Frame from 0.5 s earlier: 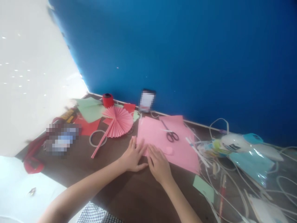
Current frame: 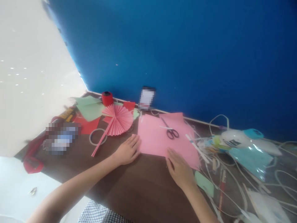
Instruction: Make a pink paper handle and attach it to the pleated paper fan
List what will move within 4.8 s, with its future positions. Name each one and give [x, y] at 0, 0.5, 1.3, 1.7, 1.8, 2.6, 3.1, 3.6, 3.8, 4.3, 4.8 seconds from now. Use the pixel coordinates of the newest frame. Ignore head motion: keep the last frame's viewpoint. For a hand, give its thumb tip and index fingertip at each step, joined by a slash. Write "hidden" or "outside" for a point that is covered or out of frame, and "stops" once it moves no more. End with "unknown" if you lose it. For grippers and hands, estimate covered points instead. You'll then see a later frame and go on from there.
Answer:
folded pink paper strip: [152, 147] [152, 147] [152, 146] [150, 147] [151, 147] [150, 143] [149, 141] [149, 142] [151, 145] stops
left hand: [139, 152]/[141, 140] [135, 143]/[138, 141] [140, 144]/[143, 145] [140, 147]/[140, 148] [140, 147]/[141, 147] [137, 138]/[134, 141] [135, 136]/[135, 138] [135, 137]/[136, 137] [139, 140]/[137, 141] [139, 142]/[135, 144] [138, 140]/[136, 139]
right hand: [168, 159]/[166, 150] [168, 153]/[166, 154] [163, 151]/[158, 151] [157, 151]/[153, 150] [156, 150]/[153, 149] [159, 145]/[162, 147] [157, 142]/[163, 144] [159, 142]/[164, 144] [163, 145]/[166, 148] [167, 148]/[165, 150] [169, 149]/[164, 148]

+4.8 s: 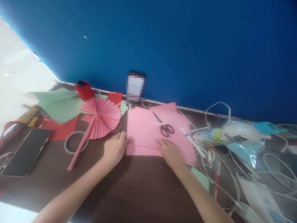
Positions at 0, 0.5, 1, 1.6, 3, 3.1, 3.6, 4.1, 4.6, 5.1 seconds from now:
folded pink paper strip: [144, 144] [147, 143] [147, 145] [147, 144] [147, 145] [147, 144] [151, 145] [153, 149] [155, 151] [156, 153]
left hand: [127, 139]/[125, 138] [136, 156]/[138, 150] [143, 160]/[142, 143] [144, 162]/[142, 144] [148, 162]/[147, 143] [149, 160]/[147, 143] [146, 144]/[148, 141] [153, 150]/[152, 151] [161, 151]/[156, 157] [166, 155]/[161, 159]
right hand: [163, 144]/[157, 143] [160, 140]/[162, 140] [149, 160]/[147, 147] [164, 144]/[165, 147] [159, 155]/[154, 143] [162, 153]/[158, 143] [164, 148]/[166, 150] [169, 149]/[168, 148] [172, 149]/[172, 149] [171, 151]/[174, 151]

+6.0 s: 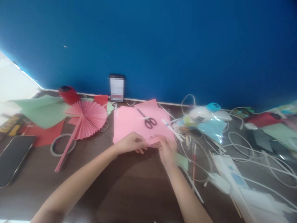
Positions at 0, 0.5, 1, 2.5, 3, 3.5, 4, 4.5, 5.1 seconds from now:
folded pink paper strip: [142, 144] [140, 148] [139, 148] [142, 144] [140, 139] [136, 149] [135, 151] [129, 155] [129, 137]
left hand: [149, 144]/[146, 148] [145, 148]/[144, 152] [141, 151]/[143, 153] [132, 148]/[131, 155] [125, 137]/[126, 139] [141, 149]/[139, 151] [140, 151]/[134, 156] [119, 156]/[113, 159] [114, 135]/[116, 136]
right hand: [160, 135]/[156, 136] [153, 138]/[155, 140] [146, 144]/[147, 144] [158, 135]/[158, 139] [160, 135]/[160, 139] [156, 138]/[153, 136] [145, 149]/[148, 154] [145, 153]/[150, 162] [143, 136]/[143, 137]

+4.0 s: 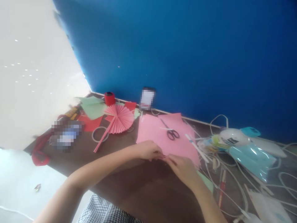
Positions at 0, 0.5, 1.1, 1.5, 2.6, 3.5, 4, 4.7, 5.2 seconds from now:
folded pink paper strip: [157, 156] [152, 159] [151, 143] [150, 144] [151, 144] [151, 148] [148, 153] [152, 148] [154, 149]
left hand: [162, 157]/[156, 160] [143, 156]/[136, 157] [138, 137]/[139, 139] [140, 144]/[142, 146] [153, 136]/[154, 139] [158, 143]/[155, 151] [156, 146]/[158, 155] [159, 146]/[153, 156] [159, 152]/[146, 155]
right hand: [167, 157]/[169, 164] [167, 161]/[170, 171] [165, 146]/[164, 147] [159, 148]/[156, 148] [154, 144]/[153, 150] [160, 137]/[159, 141] [157, 146]/[156, 141] [160, 143]/[158, 143] [158, 149]/[160, 157]

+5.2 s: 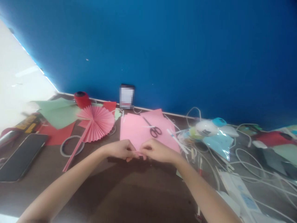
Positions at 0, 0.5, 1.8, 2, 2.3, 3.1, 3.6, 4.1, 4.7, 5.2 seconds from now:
folded pink paper strip: [137, 153] [138, 154] [136, 153] [134, 153] [135, 152] [137, 148] [138, 148] stops
left hand: [142, 156]/[128, 162] [139, 151]/[133, 161] [140, 155]/[137, 161] [136, 156]/[135, 160] [134, 154]/[133, 158] [127, 146]/[127, 151] [124, 144]/[124, 151] [125, 143]/[125, 143] [123, 139]/[121, 145] [122, 141]/[122, 143]
right hand: [141, 152]/[143, 160] [143, 150]/[147, 159] [144, 150]/[146, 155] [143, 149]/[148, 159] [145, 149]/[149, 158] [150, 147]/[153, 156] [153, 147]/[157, 155] [152, 151]/[150, 150] [151, 146]/[150, 147] [148, 151]/[142, 150]

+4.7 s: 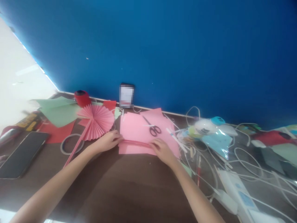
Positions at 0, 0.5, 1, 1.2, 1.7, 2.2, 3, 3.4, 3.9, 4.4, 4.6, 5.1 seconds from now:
left hand: [122, 138]/[120, 143] [121, 139]/[121, 142] [121, 142]/[128, 142] [122, 144]/[127, 143] [122, 148]/[127, 147] [124, 147]/[126, 146] [125, 142]/[126, 144] [126, 140]/[124, 143] [125, 140]/[123, 142] [126, 139]/[122, 141] [124, 139]/[119, 141] [122, 139]/[116, 142]
right hand: [150, 144]/[149, 145] [146, 149]/[141, 148] [147, 145]/[142, 143] [146, 145]/[144, 141] [147, 148]/[142, 146] [142, 148]/[140, 148] [139, 142]/[140, 146] stops

